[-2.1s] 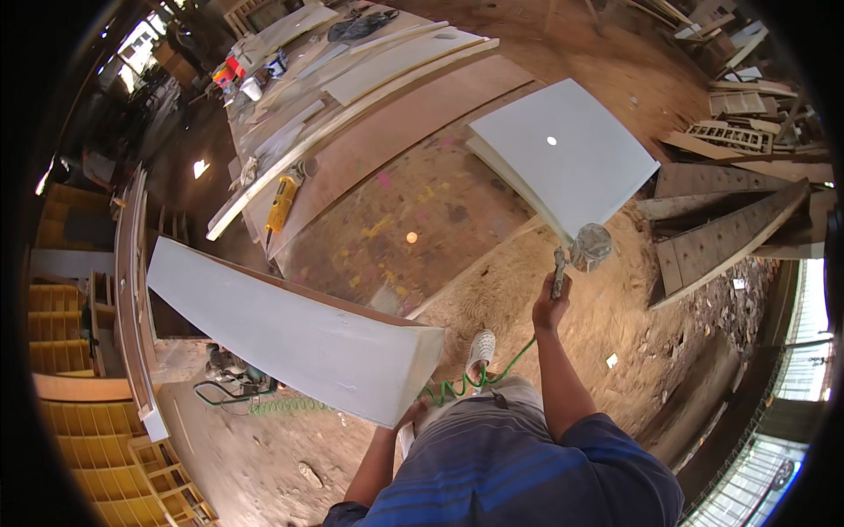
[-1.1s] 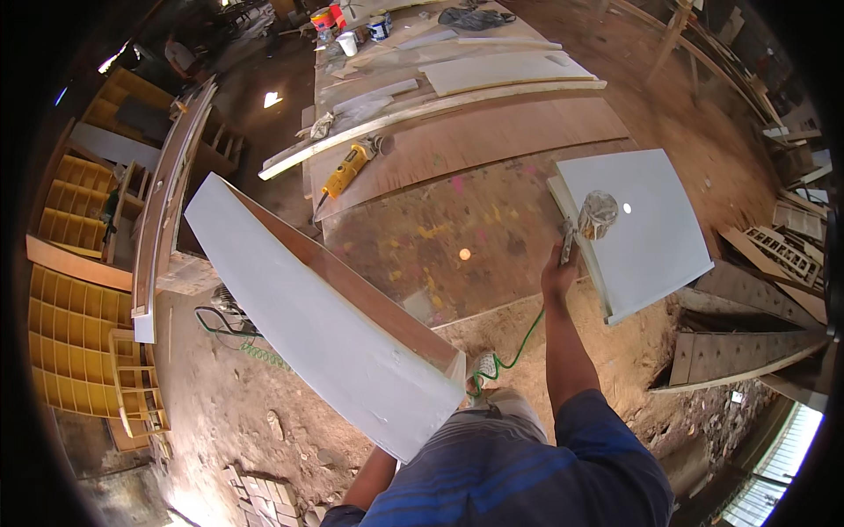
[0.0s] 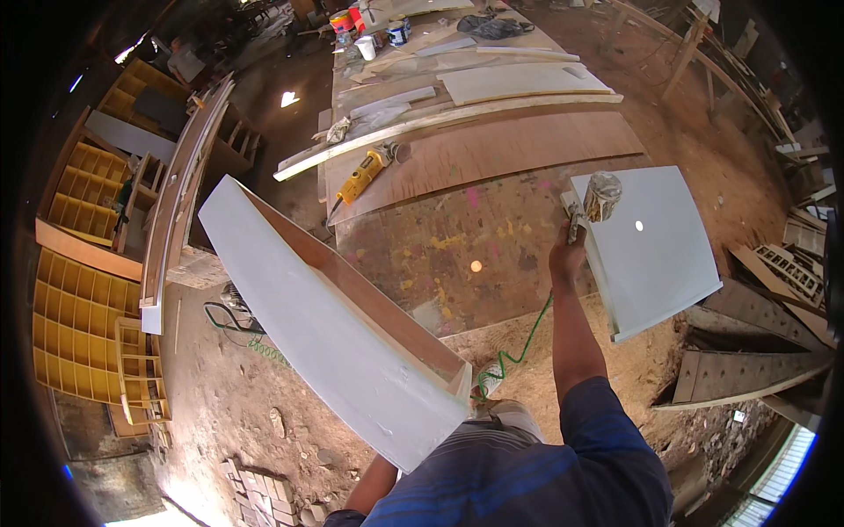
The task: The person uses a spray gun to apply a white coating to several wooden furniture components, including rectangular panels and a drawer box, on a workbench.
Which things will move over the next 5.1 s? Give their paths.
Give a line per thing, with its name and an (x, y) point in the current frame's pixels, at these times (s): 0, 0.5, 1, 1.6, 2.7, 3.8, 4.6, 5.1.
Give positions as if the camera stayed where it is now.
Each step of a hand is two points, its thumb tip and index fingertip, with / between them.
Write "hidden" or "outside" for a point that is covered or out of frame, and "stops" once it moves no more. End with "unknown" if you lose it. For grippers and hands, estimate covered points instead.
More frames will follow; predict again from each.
metal spray gun with paint cup: (588, 208) (605, 251) (588, 422) (493, 499) (606, 356) (595, 357) (588, 356) (589, 378)
green coiled air hose: (491, 374) (486, 384) (392, 412) (404, 471) (413, 417) (426, 414) (425, 417) (415, 422)
right hand: (566, 222)/(574, 220) (579, 263)/(586, 261) (556, 441)/(550, 428) (464, 516)/(475, 498) (580, 353)/(583, 351) (570, 352)/(570, 353) (563, 353)/(566, 351) (562, 373)/(571, 372)

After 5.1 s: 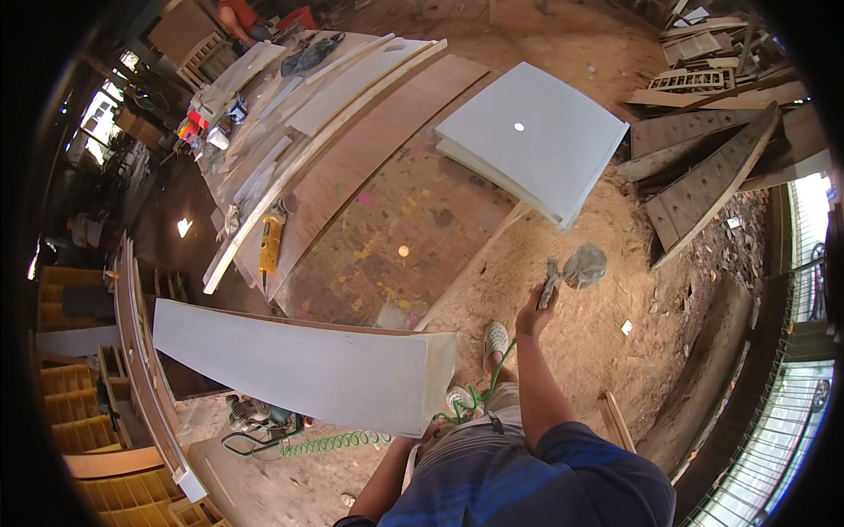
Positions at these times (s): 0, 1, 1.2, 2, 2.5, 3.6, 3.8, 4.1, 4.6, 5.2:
metal spray gun with paint cup: (566, 274) (553, 248) (566, 260) (533, 216) (504, 185) (474, 160) (482, 169) (506, 186) (541, 223) (566, 254)
green coiled air hose: (448, 416) (453, 405) (456, 408) (478, 385) (482, 374) (485, 358) (487, 365) (484, 378) (412, 432) (405, 435)
left hand: (444, 422)/(434, 422) (443, 415)/(437, 417) (449, 415)/(439, 420) (461, 411)/(458, 416) (477, 402)/(468, 401) (485, 389)/(478, 392) (482, 395)/(475, 396) (477, 402)/(470, 403) (465, 416)/(457, 414) (459, 421)/(450, 418)
right hand: (539, 286)/(547, 281) (528, 262)/(530, 260) (540, 271)/(542, 270) (512, 235)/(515, 232) (485, 206)/(488, 205) (459, 181)/(463, 180) (466, 190)/(472, 186) (489, 206)/(493, 210) (520, 241)/(521, 246) (543, 269)/(546, 267)

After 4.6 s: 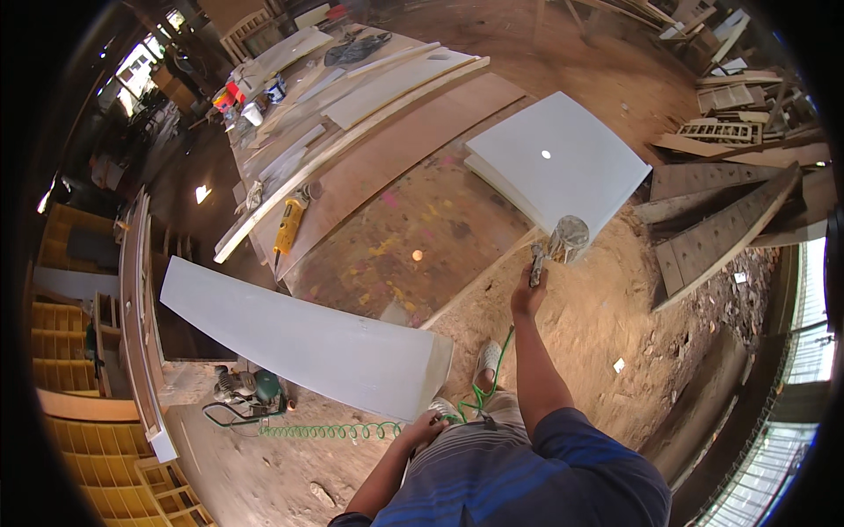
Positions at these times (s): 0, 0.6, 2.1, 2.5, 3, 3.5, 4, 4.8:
metal spray gun with paint cup: (553, 250) (572, 284) (490, 167) (494, 172) (523, 209) (556, 253) (571, 279) (523, 204)
green coiled air hose: (396, 430) (388, 432) (480, 358) (477, 362) (466, 390) (386, 428) (378, 427) (466, 383)
left hand: (449, 424)/(441, 420) (442, 427)/(433, 423) (470, 402)/(465, 399) (465, 402)/(459, 401) (451, 415)/(448, 414) (441, 426)/(434, 423) (435, 425)/(430, 420) (455, 408)/(448, 412)
right hand: (530, 264)/(530, 269) (548, 294)/(551, 293) (474, 186)/(480, 182) (476, 188)/(484, 182) (502, 225)/(506, 226) (533, 267)/(533, 271) (547, 286)/(548, 289) (504, 218)/(505, 221)

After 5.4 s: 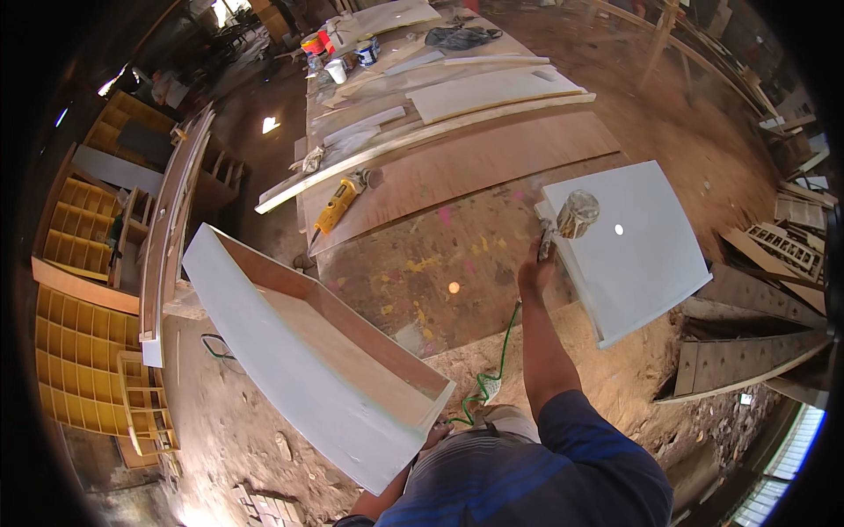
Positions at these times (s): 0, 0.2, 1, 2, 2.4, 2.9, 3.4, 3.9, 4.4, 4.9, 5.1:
metal spray gun with paint cup: (561, 227) (558, 225) (603, 346) (655, 350) (687, 325) (712, 304) (725, 294) (693, 315) (662, 336) (661, 322) (688, 307)
green coiled air hose: (471, 403) (472, 404) (401, 455) (491, 466) (539, 451) (571, 434) (576, 431) (541, 440) (515, 445) (516, 438) (533, 429)
left hand: (450, 427)/(446, 425) (456, 429)/(449, 428) (448, 456)/(442, 456) (528, 461)/(520, 462) (567, 446)/(557, 444) (590, 429)/(578, 429) (599, 425)/(589, 427) (570, 433)/(561, 433) (551, 441)/(541, 441) (548, 432)/(540, 434) (565, 421)/(557, 422)
right hand: (538, 238)/(547, 234) (535, 237)/(537, 238) (579, 355)/(578, 355) (640, 371)/(637, 377) (673, 345)/(671, 348) (702, 320)/(697, 319) (715, 304)/(710, 303) (683, 333)/(679, 333) (650, 359)/(648, 359) (649, 348)/(644, 347) (676, 328)/(671, 327)

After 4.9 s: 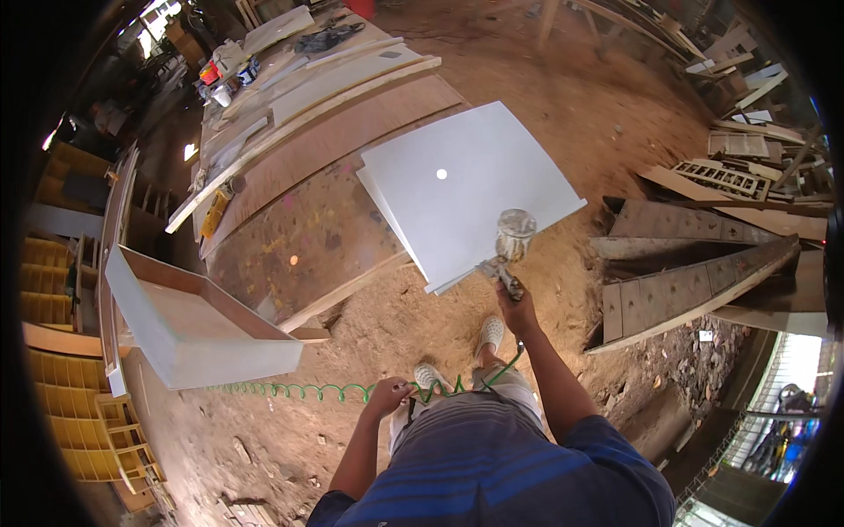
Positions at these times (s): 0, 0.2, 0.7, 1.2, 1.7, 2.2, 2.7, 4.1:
metal spray gun with paint cup: (509, 257) (551, 237) (597, 206) (511, 237) (488, 235) (580, 199) (546, 204) (580, 176)
green coiled air hose: (367, 393) (380, 382) (415, 359) (386, 373) (384, 368) (413, 351) (398, 361) (418, 343)
left hand: (413, 388)/(409, 391) (428, 375)/(424, 378) (459, 353)/(451, 359) (432, 370)/(426, 372) (426, 364)/(421, 369) (456, 347)/(448, 350) (443, 355)/(438, 358) (462, 338)/(457, 342)
right hand: (498, 286)/(497, 287) (537, 262)/(536, 263) (582, 222)/(581, 225) (505, 266)/(508, 267) (485, 263)/(485, 265) (567, 215)/(568, 216) (536, 225)/(537, 227) (564, 192)/(567, 192)

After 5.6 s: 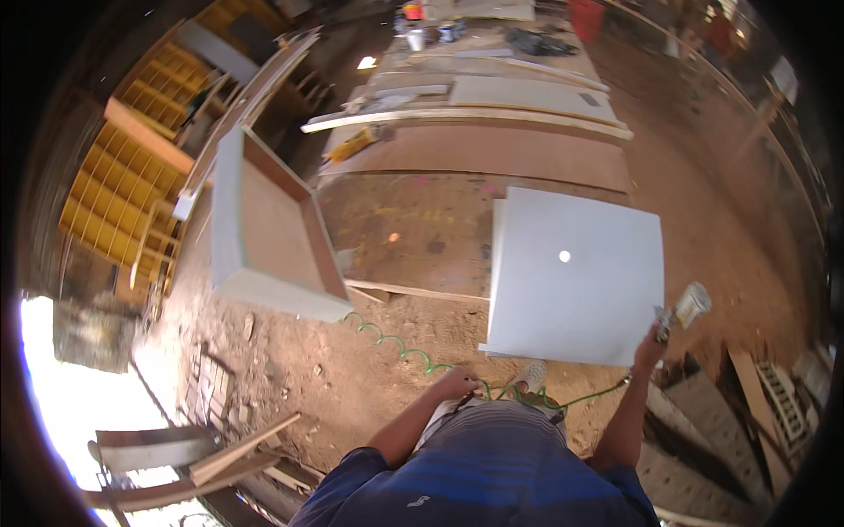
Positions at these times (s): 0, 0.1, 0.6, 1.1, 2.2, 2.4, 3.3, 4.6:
metal spray gun with paint cup: (678, 316) (677, 312) (584, 278) (579, 262) (613, 260) (568, 249) (675, 255) (596, 205)
green coiled air hose: (430, 366) (424, 371) (396, 369) (395, 365) (416, 363) (398, 364) (485, 381) (464, 374)
left hand: (478, 386)/(474, 385) (478, 387)/(474, 385) (444, 383)/(440, 381) (440, 375)/(435, 375) (460, 380)/(456, 378) (441, 379)/(437, 379) (480, 381)/(473, 383) (453, 373)/(449, 375)
right hand: (650, 319)/(651, 321) (650, 316)/(648, 320) (567, 296)/(565, 301) (563, 280)/(562, 294) (594, 276)/(596, 276) (552, 268)/(554, 271) (655, 260)/(659, 264) (581, 217)/(582, 231)

